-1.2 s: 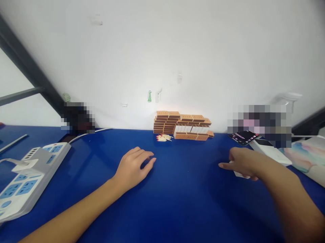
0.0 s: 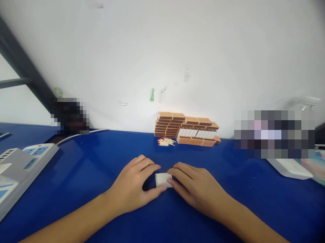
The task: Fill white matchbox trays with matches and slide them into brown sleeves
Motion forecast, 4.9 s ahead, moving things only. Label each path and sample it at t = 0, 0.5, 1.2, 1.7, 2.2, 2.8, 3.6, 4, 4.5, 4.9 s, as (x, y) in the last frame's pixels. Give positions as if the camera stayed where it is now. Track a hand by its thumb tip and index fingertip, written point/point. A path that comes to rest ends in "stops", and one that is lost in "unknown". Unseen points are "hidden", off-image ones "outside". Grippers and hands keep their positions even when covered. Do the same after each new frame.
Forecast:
white matchbox tray: (164, 180) (165, 179) (166, 179) (166, 178) (157, 167) (156, 167) (167, 183) stops
bunch of red-tipped matches: (166, 142) (166, 142) (166, 142) (166, 142) (166, 142) (165, 150) (179, 164) (179, 164) (177, 164) (175, 164)
left hand: (165, 187)/(163, 170) (165, 187)/(162, 174) (164, 188)/(164, 171) (163, 186)/(164, 171) (157, 172)/(156, 162) (157, 172)/(156, 164) (165, 189)/(166, 176) (165, 188)/(167, 177) unknown
right hand: (171, 179)/(169, 177) (174, 174)/(173, 175) (173, 175)/(171, 175) (174, 174)/(173, 173) (170, 151)/(171, 146) (166, 150)/(170, 149) (190, 167)/(193, 168) (192, 165)/(194, 170) (187, 164)/(189, 167) (178, 169)/(181, 169)

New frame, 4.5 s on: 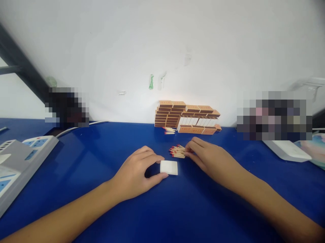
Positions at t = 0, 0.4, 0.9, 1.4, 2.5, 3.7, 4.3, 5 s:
white matchbox tray: (169, 168) (169, 168) (169, 167) (169, 168) (169, 169) (169, 169) (169, 169) (167, 161)
right hand: (187, 151)/(189, 154) (179, 156)/(182, 156) (180, 156)/(182, 156) (179, 157)/(184, 157) (183, 157)/(185, 159) (183, 158)/(186, 159) (183, 156)/(186, 159) (185, 152)/(188, 152)

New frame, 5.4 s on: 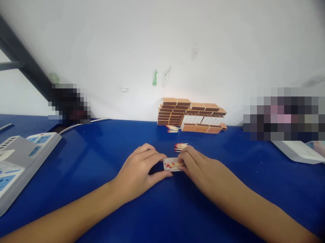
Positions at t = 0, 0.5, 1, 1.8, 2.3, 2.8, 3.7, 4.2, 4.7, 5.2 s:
white matchbox tray: (172, 165) (168, 154) (167, 152) (168, 153) (168, 158) (170, 163) stops
left hand: (172, 174)/(168, 159) (167, 163)/(163, 153) (167, 161)/(164, 151) (167, 160)/(164, 150) (166, 164)/(164, 154) (169, 170)/(167, 160) stops
right hand: (181, 164)/(181, 162) (183, 159)/(178, 144) (177, 169)/(167, 151) (181, 166)/(172, 156) (196, 147)/(191, 148) (194, 155)/(195, 161) (194, 150)/(194, 155) (185, 158)/(186, 158) (186, 157)/(188, 159) (187, 157)/(191, 161)

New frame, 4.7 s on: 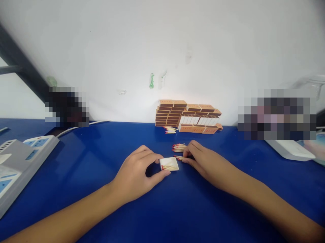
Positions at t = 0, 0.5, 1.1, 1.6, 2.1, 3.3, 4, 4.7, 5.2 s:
white matchbox tray: (169, 164) (169, 164) (169, 165) (171, 169) (168, 159) (175, 174) (172, 168) stops
left hand: (169, 171)/(165, 162) (168, 171)/(166, 162) (169, 171)/(165, 162) (171, 176)/(168, 164) (168, 166)/(164, 157) (174, 183)/(171, 168) (170, 174)/(168, 164) stops
right hand: (183, 157)/(186, 159) (185, 158)/(189, 161) (187, 155)/(190, 159) (177, 165)/(181, 167) (184, 156)/(179, 150) (181, 153)/(180, 152) (181, 155)/(183, 155) (190, 152)/(192, 158) (185, 158)/(186, 162)

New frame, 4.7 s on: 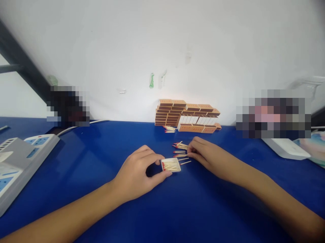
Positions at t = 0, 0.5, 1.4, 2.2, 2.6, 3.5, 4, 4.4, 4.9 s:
right hand: (189, 150)/(191, 156) (184, 157)/(185, 160) (177, 164)/(176, 165) (178, 164)/(177, 167) (182, 160)/(178, 161) (176, 170)/(177, 173) (176, 170)/(172, 171) (177, 171)/(174, 172) (177, 171)/(175, 172)

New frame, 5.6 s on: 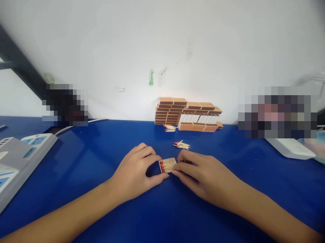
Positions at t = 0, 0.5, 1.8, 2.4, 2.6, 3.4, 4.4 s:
bunch of red-tipped matches: (182, 145) (182, 145) (182, 145) (181, 146) (182, 148) (183, 148) (172, 165)
right hand: (177, 171)/(176, 174) (177, 171)/(176, 174) (192, 144)/(192, 143) (183, 145)/(186, 149) (185, 147)/(188, 152) (187, 148)/(188, 152) (180, 164)/(180, 166)

